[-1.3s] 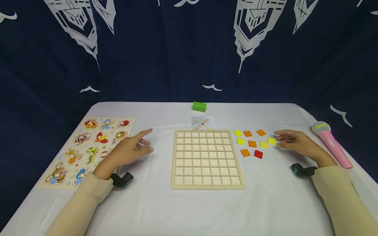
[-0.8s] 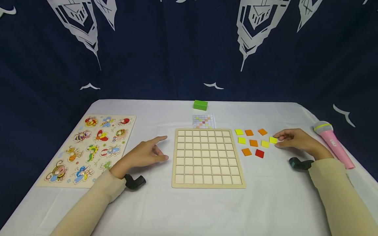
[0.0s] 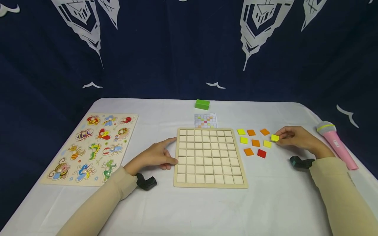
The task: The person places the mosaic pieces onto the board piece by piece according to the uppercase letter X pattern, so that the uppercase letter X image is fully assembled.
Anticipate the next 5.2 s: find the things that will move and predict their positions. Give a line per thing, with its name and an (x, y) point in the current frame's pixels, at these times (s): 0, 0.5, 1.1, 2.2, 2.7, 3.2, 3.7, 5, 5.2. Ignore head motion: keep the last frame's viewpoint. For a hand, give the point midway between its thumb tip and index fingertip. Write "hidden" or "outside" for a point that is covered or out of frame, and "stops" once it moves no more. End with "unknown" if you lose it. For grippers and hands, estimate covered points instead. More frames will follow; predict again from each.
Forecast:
yellow square tile: (275, 138) (268, 134) (253, 132) (227, 128) (215, 128) (203, 130) (195, 135) (190, 138) (190, 138)
right hand: (281, 140) (274, 134) (258, 132) (233, 129) (221, 129) (210, 131) (200, 135) stops

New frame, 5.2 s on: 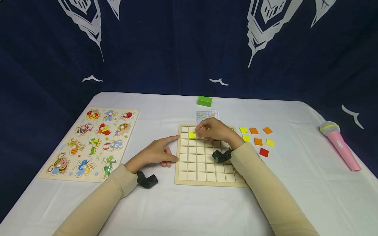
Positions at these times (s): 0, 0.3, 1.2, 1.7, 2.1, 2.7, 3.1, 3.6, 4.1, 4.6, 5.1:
right hand: (200, 134) (209, 131) (244, 133) (253, 139) (253, 141) (253, 141) (254, 139) (253, 137) (252, 138) (251, 139) (253, 141)

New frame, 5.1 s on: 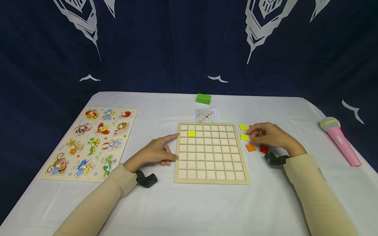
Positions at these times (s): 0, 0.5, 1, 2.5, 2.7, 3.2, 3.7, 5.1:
orange square tile: (250, 147) (250, 147) (250, 147) (226, 133) (225, 134) stops
right hand: (252, 139) (257, 147) (256, 147) (232, 134) (230, 135) (229, 134) (239, 128) (250, 138)

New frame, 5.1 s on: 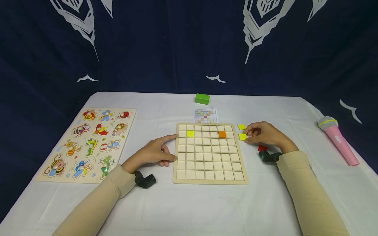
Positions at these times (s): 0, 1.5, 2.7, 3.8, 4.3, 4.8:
yellow square tile: (243, 136) (218, 134) (198, 140) stops
right hand: (249, 138) (225, 135) (205, 142) (217, 130) (241, 119) (259, 126)

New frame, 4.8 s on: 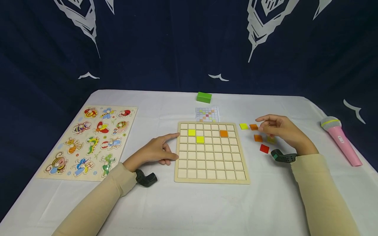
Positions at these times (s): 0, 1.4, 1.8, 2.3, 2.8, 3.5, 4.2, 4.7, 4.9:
orange square tile: (258, 138) (258, 138) (255, 135) (246, 134) (236, 134) (223, 139) (216, 139) stops
right hand: (261, 126) (264, 140) (260, 136) (253, 134) (243, 134) (229, 139) (222, 141) (223, 141) (225, 139)

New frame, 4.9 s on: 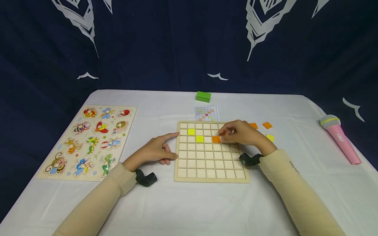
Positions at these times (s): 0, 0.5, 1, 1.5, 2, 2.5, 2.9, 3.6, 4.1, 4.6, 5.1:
red square tile: (264, 147) (264, 147) (264, 147) (264, 147) (263, 148) (260, 148) (254, 142) (237, 143) (226, 141) (217, 143) (212, 145)
right hand: (224, 138) (246, 131) (264, 136) (270, 146) (269, 148) (267, 149) (261, 143) (245, 145) (234, 143) (224, 144) (220, 147)

